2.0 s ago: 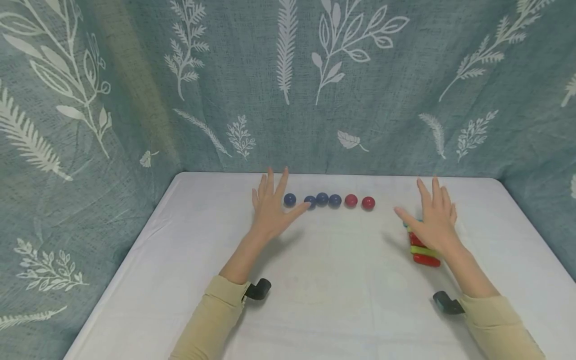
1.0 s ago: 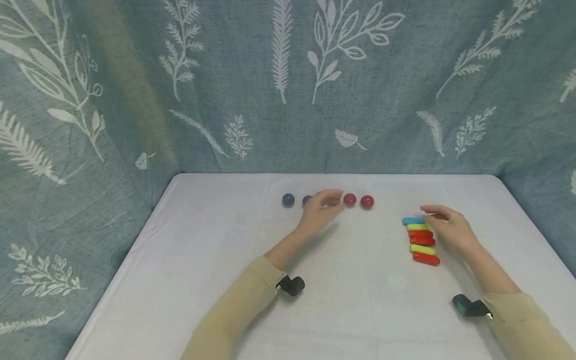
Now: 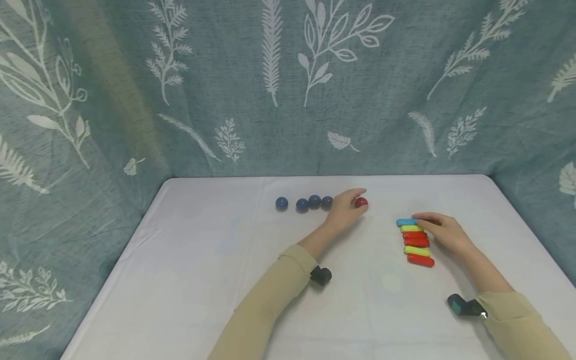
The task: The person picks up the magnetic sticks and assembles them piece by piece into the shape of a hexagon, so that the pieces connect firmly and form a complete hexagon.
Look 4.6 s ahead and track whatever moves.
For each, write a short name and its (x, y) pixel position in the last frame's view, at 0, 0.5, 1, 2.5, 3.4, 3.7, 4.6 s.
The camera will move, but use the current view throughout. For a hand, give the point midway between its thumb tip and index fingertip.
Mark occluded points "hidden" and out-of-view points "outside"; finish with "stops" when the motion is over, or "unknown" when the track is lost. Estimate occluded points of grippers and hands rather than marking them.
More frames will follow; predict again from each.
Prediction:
red magnetic ball: (362, 203) (366, 208) (369, 216) (322, 253) (285, 271) stops
left hand: (352, 197) (357, 206) (358, 215) (313, 250) (278, 268) stops

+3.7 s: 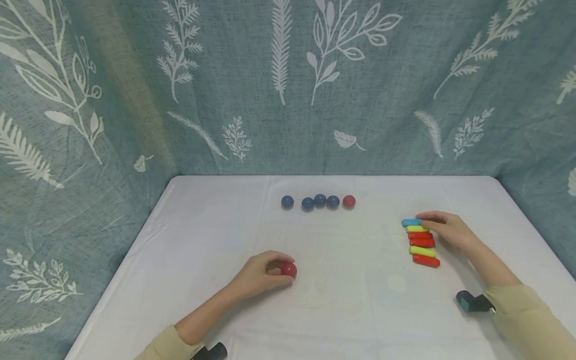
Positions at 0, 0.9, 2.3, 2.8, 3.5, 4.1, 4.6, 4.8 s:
light blue magnetic stick: (413, 223) (410, 216) (359, 228) (330, 249) (310, 263) stops
right hand: (402, 218) (398, 216) (348, 227) (321, 249) (300, 261) (299, 260) (310, 245) (329, 217)

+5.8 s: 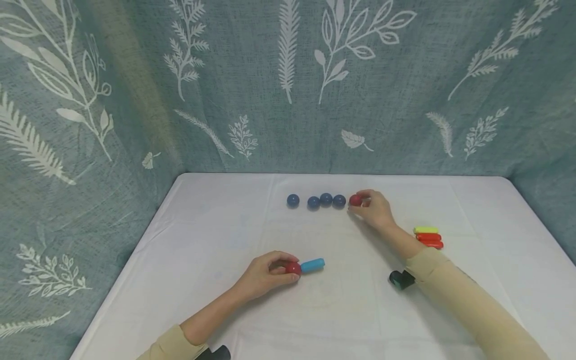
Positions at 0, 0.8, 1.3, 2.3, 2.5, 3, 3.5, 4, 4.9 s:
red magnetic ball: (356, 201) (348, 222) (337, 255) (330, 261) stops
left hand: (287, 266) (286, 267) (286, 266) (286, 267) (290, 265) (309, 259) stops
right hand: (342, 200) (333, 221) (322, 253) (314, 259) (315, 259) (315, 258) (318, 257) (385, 230) (403, 225)

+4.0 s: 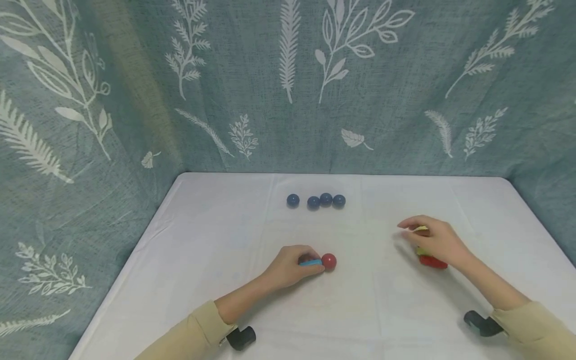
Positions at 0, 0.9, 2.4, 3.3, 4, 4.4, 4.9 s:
red magnetic ball: (328, 261) (328, 261) (328, 261) (320, 258) (315, 257) stops
yellow magnetic stick: (421, 229) (420, 227) (350, 257) (340, 257) (334, 258) stops
right hand: (385, 229) (404, 225) (331, 256) (326, 256) (332, 203) (328, 200) (325, 201)

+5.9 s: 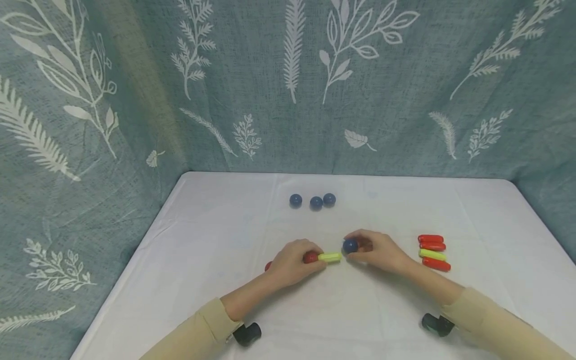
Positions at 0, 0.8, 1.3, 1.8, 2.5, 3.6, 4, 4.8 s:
red magnetic ball: (268, 266) (267, 266) (270, 268) (271, 269) (271, 269) (269, 270) (267, 270) (252, 272)
light blue magnetic stick: hidden hidden (283, 264) (286, 264) (285, 264) (283, 265) (281, 266) (271, 267)
red magnetic ball: (310, 257) (309, 258) hidden hidden hidden hidden hidden (287, 259)
dark blue magnetic ball: (350, 246) (347, 255) (347, 255) (348, 254) (348, 254) (346, 256) (343, 254) (329, 253)
red magnetic stick: (431, 238) (431, 238) (431, 238) (431, 238) (427, 235) (372, 253) (363, 253) (348, 254)
left hand: (312, 257) (311, 258) (329, 254) (335, 252) (335, 252) (333, 254) stops
right hand: (334, 245) (332, 253) (333, 254) (358, 246) (413, 233) (355, 251) (345, 252) (330, 218)

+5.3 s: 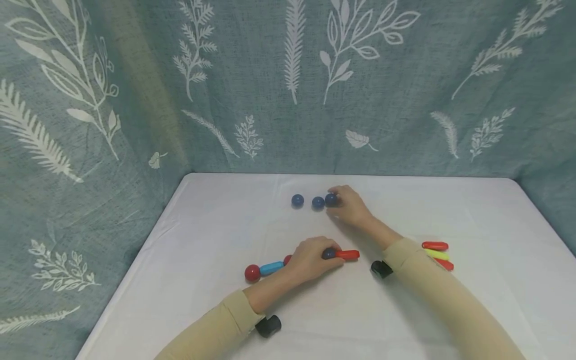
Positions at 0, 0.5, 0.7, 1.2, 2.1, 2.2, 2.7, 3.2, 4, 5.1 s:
red magnetic ball: (252, 273) (252, 273) (252, 273) (252, 273) (248, 273) (246, 273) (244, 273) (243, 274) (241, 273) (223, 277)
light blue magnetic stick: (272, 268) (272, 268) (271, 268) (271, 268) (267, 268) (265, 269) (263, 268) (263, 269) (261, 269) (243, 272)
red magnetic ball: (287, 259) (287, 259) (287, 259) (287, 260) (283, 260) (283, 260) (282, 263) (282, 264) (280, 263) (263, 265)
yellow magnetic stick: hidden hidden hidden hidden hidden hidden (296, 260) (296, 261) (294, 261) (280, 261)
red magnetic stick: (348, 254) (348, 255) (348, 254) (347, 255) (343, 254) (342, 254) (343, 253) (343, 254) (341, 254) (328, 255)
dark blue magnetic ball: (331, 200) (338, 210) (349, 220) (366, 243) (362, 252) (360, 253) (358, 253) (357, 253) (356, 253) (337, 251)
red magnetic stick: (435, 245) (435, 245) (435, 245) (435, 245) (435, 245) (435, 245) (435, 245) (431, 246) (386, 249) (358, 253)
left hand: (330, 254) (330, 254) (330, 253) (330, 254) (329, 252) (333, 252) (344, 250) (344, 251) (342, 252) (335, 249)
right hand: (317, 200) (323, 209) (332, 220) (350, 242) (347, 251) (346, 252) (366, 244) (417, 240) (368, 247) (345, 252)

